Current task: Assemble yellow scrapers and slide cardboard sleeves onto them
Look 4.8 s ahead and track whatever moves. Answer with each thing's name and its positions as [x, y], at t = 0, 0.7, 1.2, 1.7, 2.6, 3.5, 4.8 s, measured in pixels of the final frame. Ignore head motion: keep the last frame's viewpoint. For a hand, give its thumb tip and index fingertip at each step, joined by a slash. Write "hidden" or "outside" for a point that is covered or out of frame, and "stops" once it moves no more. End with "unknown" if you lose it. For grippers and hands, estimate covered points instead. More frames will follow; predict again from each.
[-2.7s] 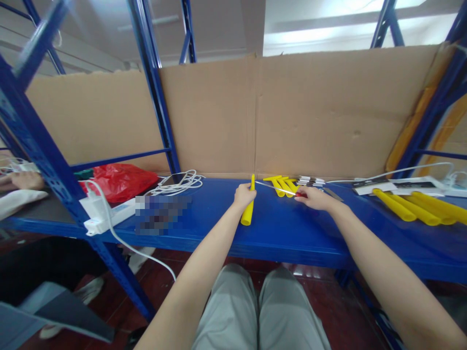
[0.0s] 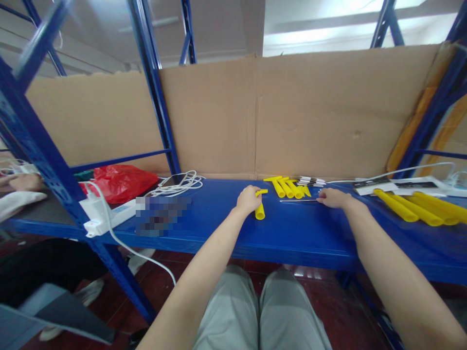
yellow scraper: [260, 205] [260, 205] [259, 205] [260, 206] [255, 198] [245, 189] hidden
black and white cardboard sleeve: [312, 180] [312, 180] [309, 175] [307, 163] [279, 178] [265, 187] [262, 185]
left hand: [259, 194]/[261, 190] [262, 196]/[264, 192] [264, 195]/[266, 191] [268, 197]/[261, 192] [260, 195]/[261, 196] [244, 183]/[244, 182] unknown
right hand: [315, 197]/[316, 199] [312, 177]/[324, 176] [314, 176]/[321, 174] [312, 163]/[324, 159] [286, 180]/[291, 174] [278, 182]/[278, 181] [273, 183]/[275, 184]

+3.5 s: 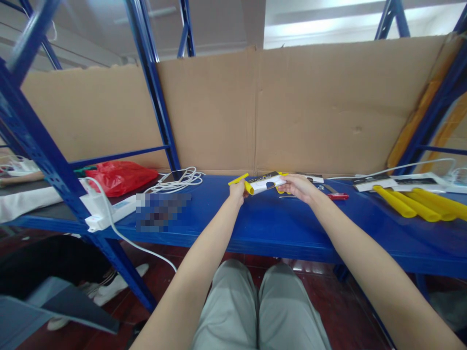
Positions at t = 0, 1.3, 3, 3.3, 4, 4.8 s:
yellow scraper: [244, 185] hidden hidden hidden [272, 195] [276, 200]

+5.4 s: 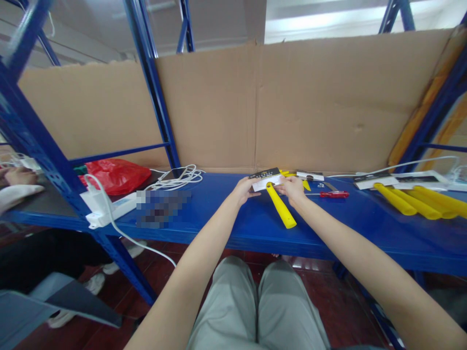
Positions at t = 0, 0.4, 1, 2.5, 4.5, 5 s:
yellow scraper: [277, 201] [278, 199] [276, 202] [282, 204] hidden [453, 201]
black and white cardboard sleeve: [265, 180] [263, 180] [258, 183] [258, 182] hidden [424, 179]

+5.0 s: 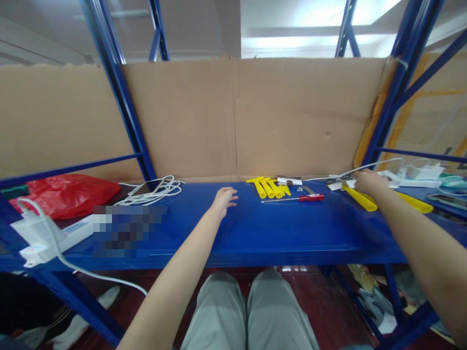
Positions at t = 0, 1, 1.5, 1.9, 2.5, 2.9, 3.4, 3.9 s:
red-handled screwdriver: [297, 199] [297, 199] [297, 199] [297, 199] [297, 199] [297, 199] [297, 199] [312, 200]
yellow scraper handle: [259, 187] [259, 187] [258, 188] [250, 189] [243, 196] [240, 199] [229, 203] [229, 203]
left hand: [235, 192]/[235, 188] [249, 200]/[255, 196] [255, 199]/[263, 196] [252, 199]/[253, 198] [239, 196]/[242, 191] [232, 205]/[240, 197] [235, 201]/[239, 194] [234, 204]/[243, 198]
right hand: [355, 181]/[350, 178] [298, 187]/[291, 187] [298, 188]/[291, 188] [297, 188]/[291, 189] [301, 188]/[295, 187] [311, 191]/[305, 188] [307, 194]/[302, 195] [320, 195]/[316, 191]

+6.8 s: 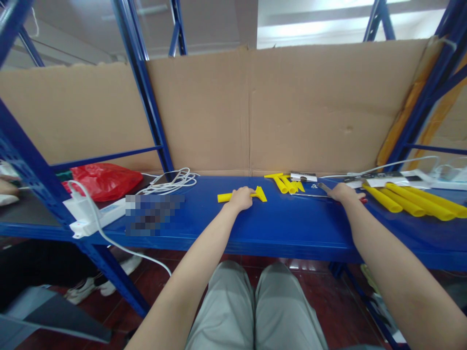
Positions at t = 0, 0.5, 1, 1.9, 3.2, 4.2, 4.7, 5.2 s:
metal scraper blade: [325, 188] [324, 185] [296, 173] [279, 189] [271, 183] [269, 189] [271, 196] [272, 196]
left hand: [249, 197]/[256, 192] [250, 197]/[256, 192] [249, 197]/[256, 193] [257, 194]/[261, 186] [257, 194]/[268, 187] [260, 196]/[267, 187] [260, 200]/[267, 192] [262, 202]/[268, 193]
right hand: [320, 186]/[330, 189] [329, 185]/[330, 185] [305, 177]/[304, 179] [275, 188]/[279, 193] [270, 188]/[272, 191] [265, 190]/[273, 199] [306, 187]/[307, 186] [300, 189]/[306, 186]

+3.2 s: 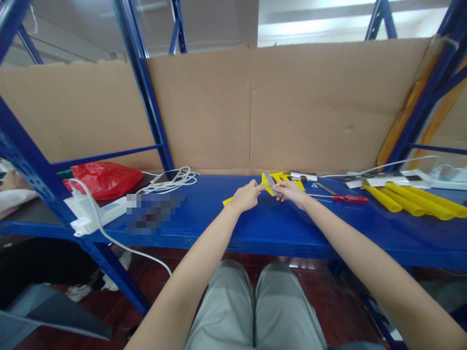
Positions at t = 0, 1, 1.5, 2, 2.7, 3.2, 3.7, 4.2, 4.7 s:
metal scraper blade: [271, 183] [270, 188] [271, 195] stops
small yellow clamp plate: [301, 186] [301, 186] [301, 186] [301, 186] [303, 182] [302, 178] [296, 189] [289, 200] [283, 199]
left hand: [258, 193]/[268, 186] [260, 195]/[267, 186] [261, 199]/[268, 191] [262, 201]/[268, 193] [262, 199]/[268, 192] stops
right hand: [271, 187]/[273, 191] [265, 189]/[273, 198] [306, 187]/[307, 186] [300, 188]/[306, 185] [304, 184]/[308, 183] [311, 171]/[309, 172] unknown

